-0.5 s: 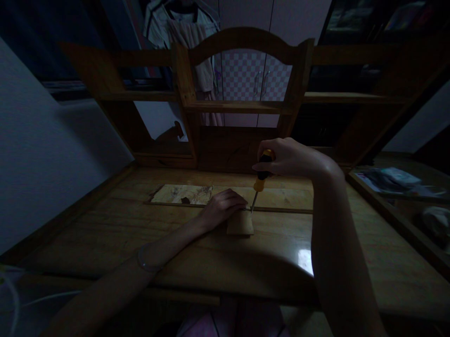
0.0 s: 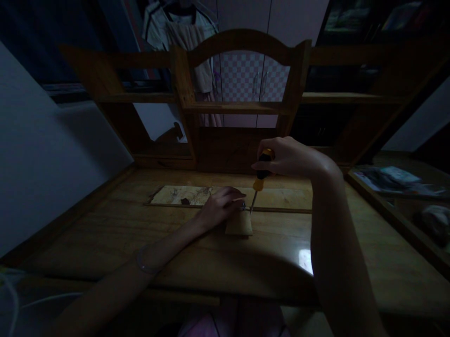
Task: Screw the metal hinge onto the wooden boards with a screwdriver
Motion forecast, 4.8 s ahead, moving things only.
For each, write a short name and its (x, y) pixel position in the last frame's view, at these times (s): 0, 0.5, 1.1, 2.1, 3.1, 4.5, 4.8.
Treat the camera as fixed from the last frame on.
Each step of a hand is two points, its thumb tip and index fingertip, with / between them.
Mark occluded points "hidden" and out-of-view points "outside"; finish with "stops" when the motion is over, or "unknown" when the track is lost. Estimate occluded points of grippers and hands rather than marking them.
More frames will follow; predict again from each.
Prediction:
yellow and black screwdriver: (259, 180) (260, 179) (269, 173) (258, 172) stops
left hand: (242, 201)/(245, 198) (227, 223)/(218, 232) (236, 221)/(218, 222) stops
right hand: (256, 168)/(261, 163) (257, 167)/(260, 160) (266, 159)/(270, 153) (257, 156)/(261, 148) (256, 157)/(259, 151) stops

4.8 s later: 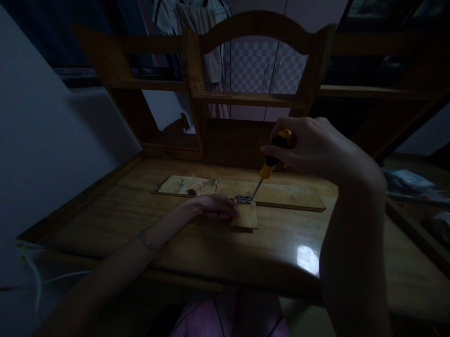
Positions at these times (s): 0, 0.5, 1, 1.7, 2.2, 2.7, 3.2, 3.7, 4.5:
yellow and black screwdriver: (269, 167) (265, 170) (261, 169) (265, 168) (264, 166) (263, 167) (258, 168) (253, 169) (253, 168)
left hand: (243, 216)/(226, 216) (241, 215)/(226, 216) (239, 213)/(224, 215) (239, 211)/(223, 213) (238, 208)/(241, 210) (237, 222)/(243, 215) (236, 222)/(242, 213) (238, 220)/(241, 215) (238, 219)/(244, 215)
right hand: (266, 150)/(272, 145) (261, 153)/(267, 148) (260, 153)/(260, 148) (266, 155)/(263, 146) (263, 149)/(267, 143) (266, 155)/(262, 144) (259, 153)/(255, 143) (244, 157)/(244, 143) (246, 153)/(244, 139)

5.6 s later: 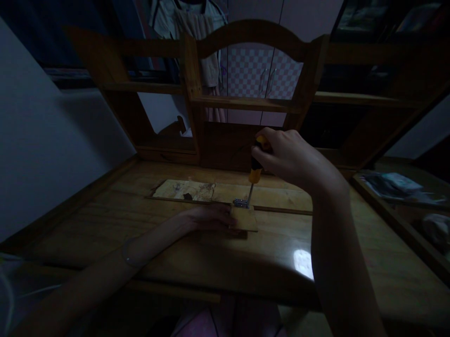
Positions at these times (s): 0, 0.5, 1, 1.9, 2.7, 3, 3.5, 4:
right hand: (255, 148)/(258, 150) (255, 148)/(263, 152) (249, 152)/(259, 150) (251, 154)/(261, 150) (253, 150)/(253, 148) (252, 153)/(254, 151) (248, 148)/(258, 148) (250, 151)/(248, 143)

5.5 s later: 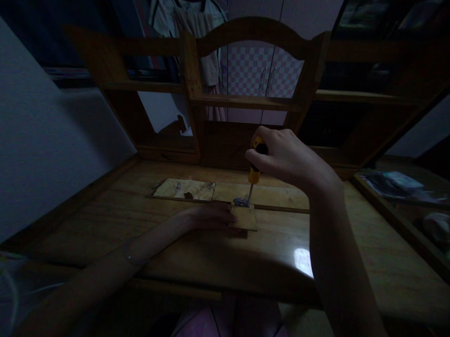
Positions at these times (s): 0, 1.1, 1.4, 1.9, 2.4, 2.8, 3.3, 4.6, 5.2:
left hand: (238, 221)/(245, 217) (237, 204)/(243, 210) (237, 205)/(242, 211) (238, 205)/(242, 212) (238, 206)/(242, 210) (237, 206)/(243, 210) (237, 206)/(242, 211) (238, 216)/(238, 215) (239, 216)/(239, 215)
right hand: (250, 151)/(254, 149) (244, 153)/(256, 150) (244, 154)/(254, 148) (249, 154)/(250, 148) (246, 151)/(247, 129) (256, 139)/(251, 140) (252, 145)/(251, 139) (259, 147)/(251, 141) (253, 146)/(253, 135)

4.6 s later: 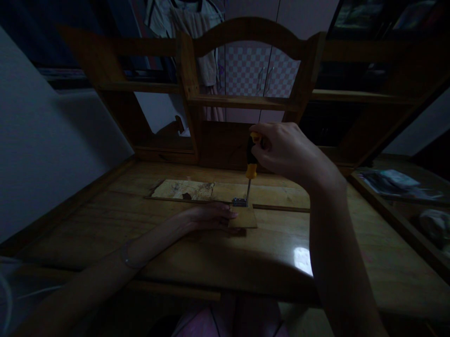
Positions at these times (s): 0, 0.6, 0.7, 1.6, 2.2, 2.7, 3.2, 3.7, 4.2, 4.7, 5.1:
left hand: (237, 216)/(237, 214) (238, 216)/(238, 214) (238, 216)/(237, 214) (238, 216)/(241, 214) (238, 214)/(241, 213) (237, 209)/(241, 209) (238, 206)/(241, 213) (238, 205)/(242, 214) (238, 207)/(241, 211) (240, 219)/(242, 219) (240, 219)/(243, 219)
right hand: (256, 146)/(249, 140) (251, 146)/(251, 135) (251, 145)/(250, 135) (255, 147)/(254, 133) (253, 150)/(251, 143) (248, 155)/(246, 143) (246, 152)/(247, 143) (246, 152)/(249, 142) (247, 152)/(248, 141) (245, 150)/(251, 144) (248, 147)/(252, 146)

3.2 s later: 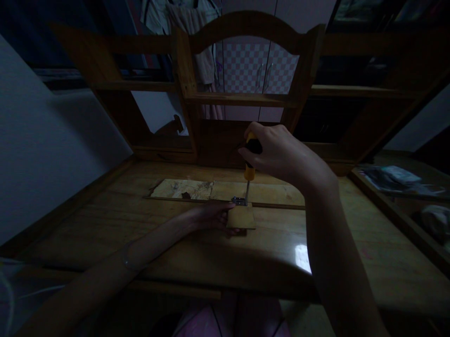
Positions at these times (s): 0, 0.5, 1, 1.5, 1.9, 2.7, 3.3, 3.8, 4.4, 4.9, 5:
left hand: (238, 205)/(241, 211) (237, 204)/(241, 213) (238, 206)/(241, 210) (239, 218)/(241, 218) stops
right hand: (243, 150)/(244, 141) (244, 150)/(246, 140) (244, 150)/(246, 139) (242, 148)/(248, 142) (245, 145)/(249, 144) (244, 143)/(253, 144) (247, 144)/(247, 134) (248, 146)/(253, 141) (243, 146)/(249, 139) stops

